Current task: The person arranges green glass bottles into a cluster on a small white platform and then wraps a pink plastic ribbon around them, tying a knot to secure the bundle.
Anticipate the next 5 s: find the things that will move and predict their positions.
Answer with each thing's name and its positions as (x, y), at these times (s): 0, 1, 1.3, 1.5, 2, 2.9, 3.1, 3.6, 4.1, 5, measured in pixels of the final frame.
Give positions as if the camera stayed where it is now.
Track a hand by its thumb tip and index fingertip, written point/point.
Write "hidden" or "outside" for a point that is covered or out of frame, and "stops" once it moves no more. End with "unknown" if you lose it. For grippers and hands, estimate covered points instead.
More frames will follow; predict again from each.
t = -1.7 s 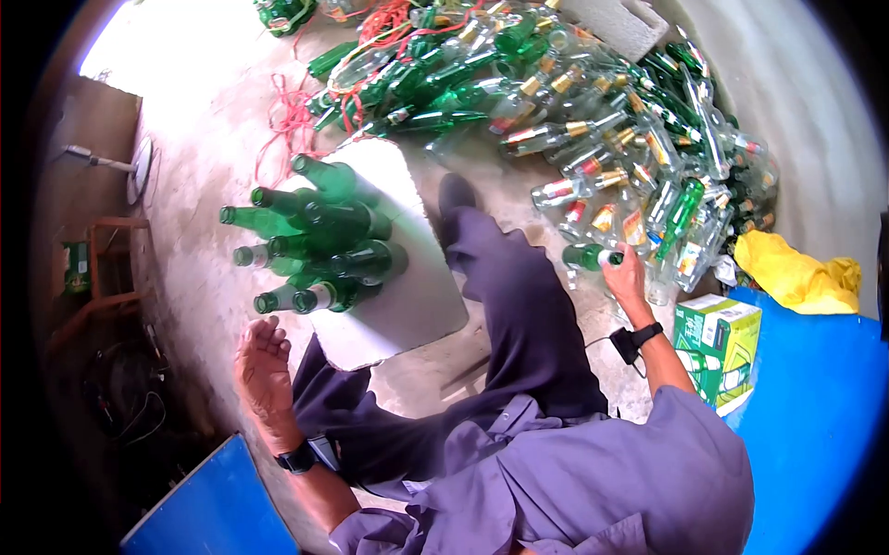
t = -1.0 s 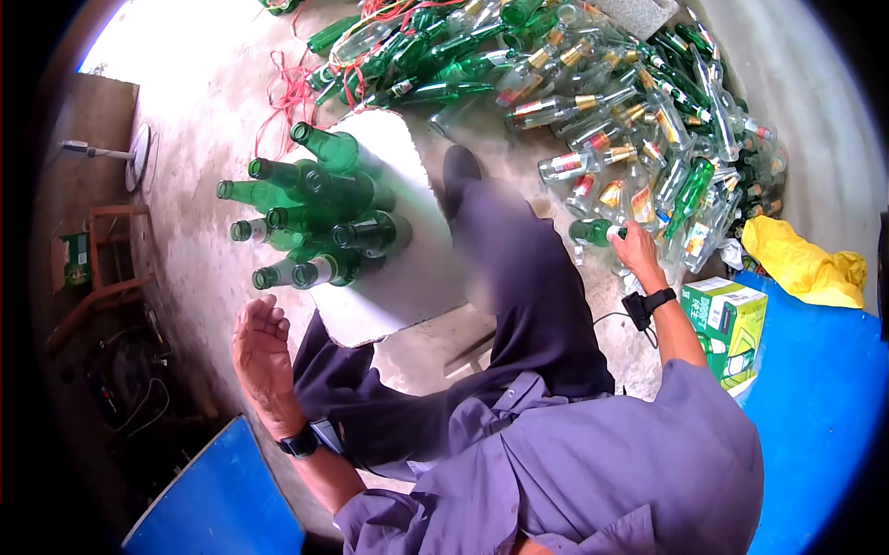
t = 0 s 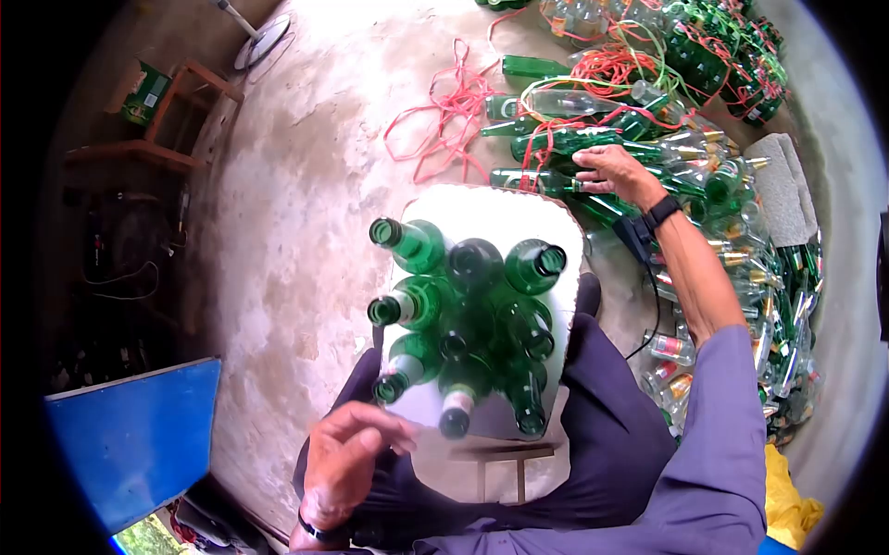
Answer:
pink-red plastic ribbon knotted to a light green strand: (542, 143) (533, 133) (608, 104) (657, 83) (806, 349) (316, 37) (113, 356) (254, 289) (215, 491) outside
left hand: (373, 431)/(393, 423) (324, 421)/(351, 417) (332, 460)/(355, 450) (343, 478)/(363, 464) (359, 495)/(374, 481) (351, 501)/(367, 489) (291, 502)/(308, 494) (231, 449)/(242, 441) (218, 444)/(220, 432) unknown
right hand: (578, 154)/(576, 159) (569, 108)/(561, 117) (697, 71)/(683, 74) (830, 82)/(802, 57) unknown

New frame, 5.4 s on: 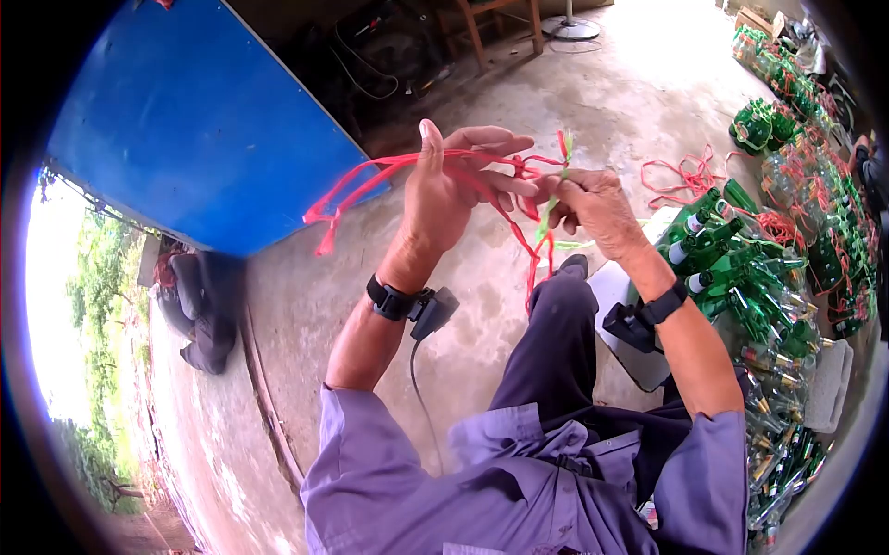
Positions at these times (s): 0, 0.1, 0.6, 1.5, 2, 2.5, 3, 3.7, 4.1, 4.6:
pink-red plastic ribbon knotted to a light green strand: (517, 169) (521, 174) (534, 193) (554, 229) (563, 241) (572, 263) (569, 261) (564, 273) (583, 285) (581, 291)
left hand: (420, 116)/(510, 133) (414, 123)/(503, 137) (488, 178)/(537, 169) (545, 217)/(542, 219) (554, 228)/(552, 233) (572, 244)/(570, 252) (520, 286)/(520, 265) (556, 278)/(554, 256) (572, 288)/(574, 288) (572, 288)/(576, 291)
right hand: (552, 180)/(538, 188) (563, 174)/(547, 185) (565, 167)/(548, 180) (630, 220)/(625, 233) (649, 233)/(638, 234) (604, 248)/(601, 241) (609, 253)/(597, 253) (592, 272)/(580, 269) (599, 297)/(583, 283) (600, 275)/(589, 273)

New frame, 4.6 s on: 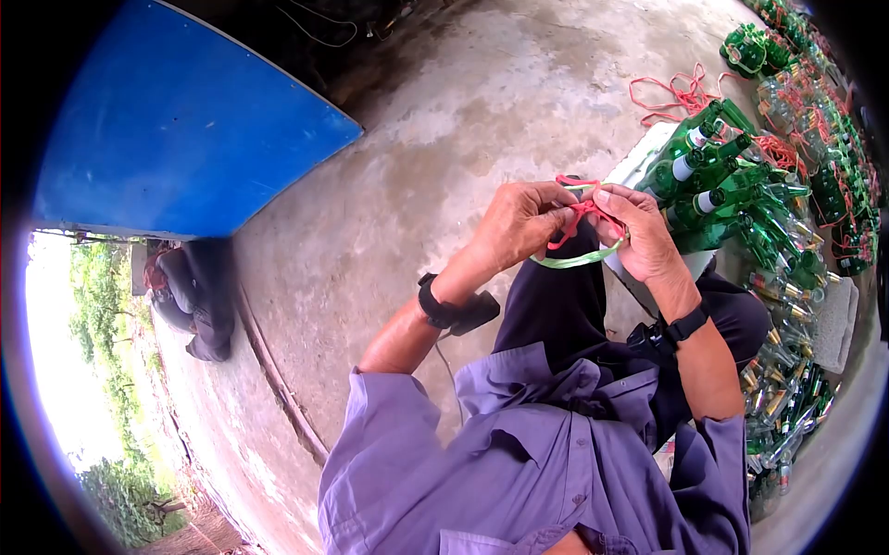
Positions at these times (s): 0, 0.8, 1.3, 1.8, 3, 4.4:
pink-red plastic ribbon knotted to a light green strand: (581, 212) (570, 212) (581, 208) (584, 219) (582, 241) (615, 150)
left hand: (571, 210)/(575, 213) (557, 200)/(565, 203) (573, 206)/(578, 203) (580, 218)/(581, 212) (584, 223)/(587, 220) (598, 118)/(596, 126)
right hand: (602, 193)/(588, 191) (602, 212)/(595, 205) (603, 211)/(614, 200) (594, 220)/(598, 209) (592, 233)/(595, 227) (660, 115)/(658, 103)

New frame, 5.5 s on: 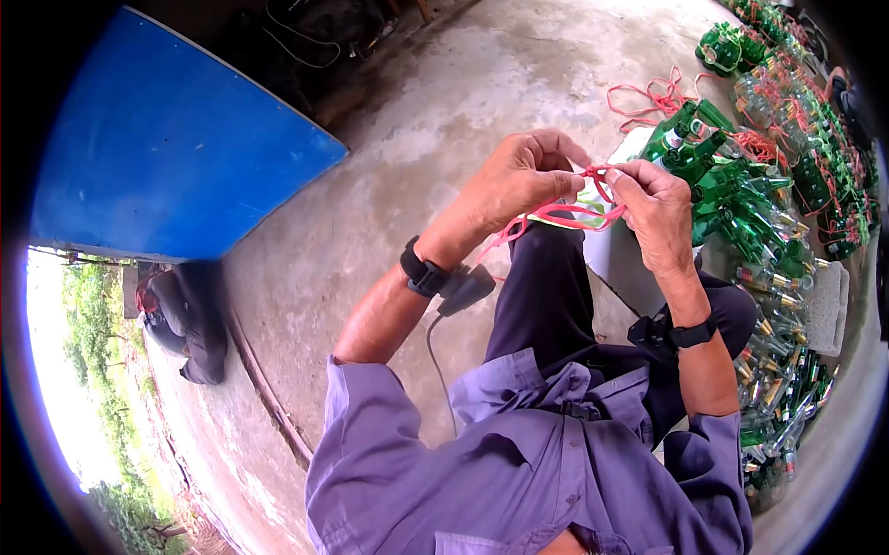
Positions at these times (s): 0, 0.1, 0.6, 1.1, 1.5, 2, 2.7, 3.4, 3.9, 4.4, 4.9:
pink-red plastic ribbon knotted to a light green strand: (590, 197) (591, 199) (588, 207) (586, 210) (584, 209) (585, 214) (592, 222) (593, 196) (592, 223) (610, 225) (614, 236)
left hand: (585, 175)/(588, 168) (584, 177)/(587, 167) (577, 173)/(577, 169) (577, 179)/(577, 181) (576, 185)/(578, 184) (582, 189)/(580, 194) (588, 214)/(588, 212) (575, 224)/(588, 220) (571, 224)/(580, 209) (584, 221)/(596, 211) (604, 216)/(611, 212)
right hand: (615, 170)/(606, 172) (611, 173)/(603, 175) (605, 179)/(594, 182) (606, 184)/(597, 189) (608, 189)/(614, 182) (601, 212)/(607, 196) (606, 224)/(608, 211) (614, 229)/(614, 197) (616, 231)/(624, 228) (637, 212)/(633, 216) (633, 228)/(630, 237)

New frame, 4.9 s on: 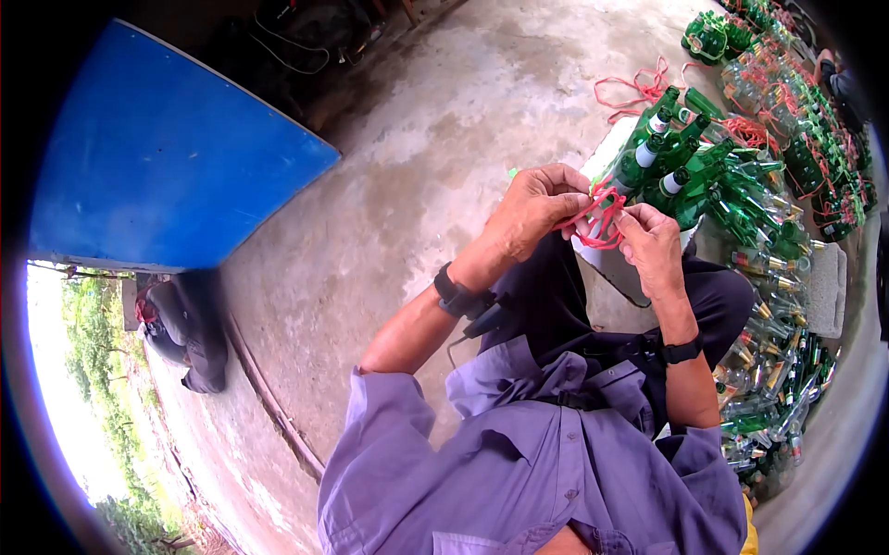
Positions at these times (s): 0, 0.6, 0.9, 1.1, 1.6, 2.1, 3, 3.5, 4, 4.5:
pink-red plastic ribbon knotted to a light green strand: (599, 216) (617, 234) (609, 237) (605, 244) (607, 251) (618, 237) (627, 259) stops
left hand: (586, 196)/(593, 193) (596, 221)/(603, 201) (576, 229)/(586, 197) (556, 243)/(572, 226) (589, 190)/(602, 186) (613, 193)/(615, 181) (617, 241)/(621, 239) (612, 239)/(613, 237) (609, 238)/(607, 233) (605, 228)/(610, 223)
right hand: (618, 209)/(615, 218) (638, 224)/(631, 233) (644, 230)/(637, 236) (637, 236)/(633, 242) (631, 251)/(630, 254) (645, 237)/(639, 239) (647, 241)/(640, 247) (643, 232)/(634, 242) (648, 237)/(645, 251) (647, 237)/(645, 249)

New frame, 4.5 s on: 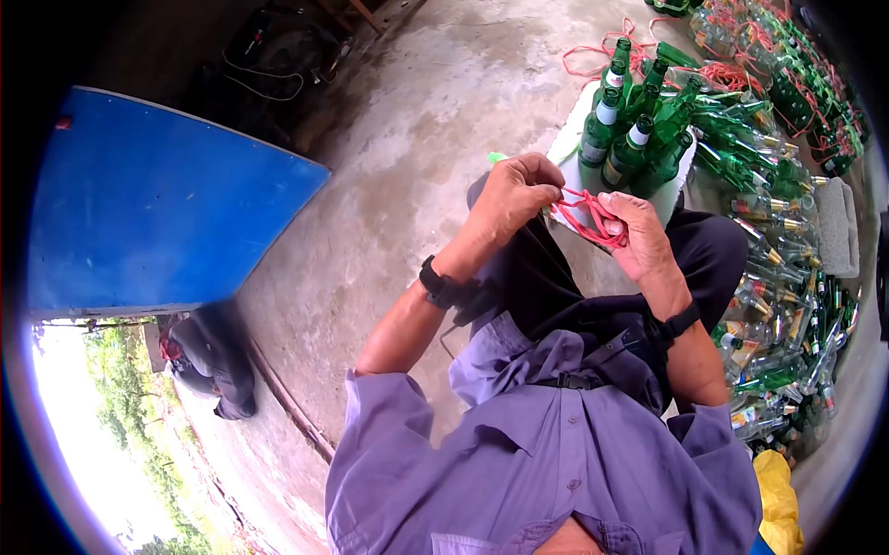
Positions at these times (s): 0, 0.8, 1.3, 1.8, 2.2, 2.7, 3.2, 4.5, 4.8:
pink-red plastic ribbon knotted to a light green strand: (588, 218) (582, 219) (576, 225) (573, 212) (569, 210) (582, 220) (566, 212) (568, 212) (579, 216)
left hand: (557, 189)/(563, 183) (567, 213)/(566, 195) (559, 217)/(557, 211) (518, 187)/(518, 191) (510, 189)/(511, 177) (563, 215)/(564, 202) (529, 199)/(531, 196) (538, 195)/(571, 173) (540, 198)/(580, 192)
right hand: (607, 190)/(606, 203) (598, 198)/(595, 212) (593, 205)/(590, 217) (607, 203)/(600, 209) (608, 200)/(599, 204) (607, 201)/(597, 204) (610, 199)/(601, 204) (624, 192)/(620, 205) (636, 190)/(630, 205)

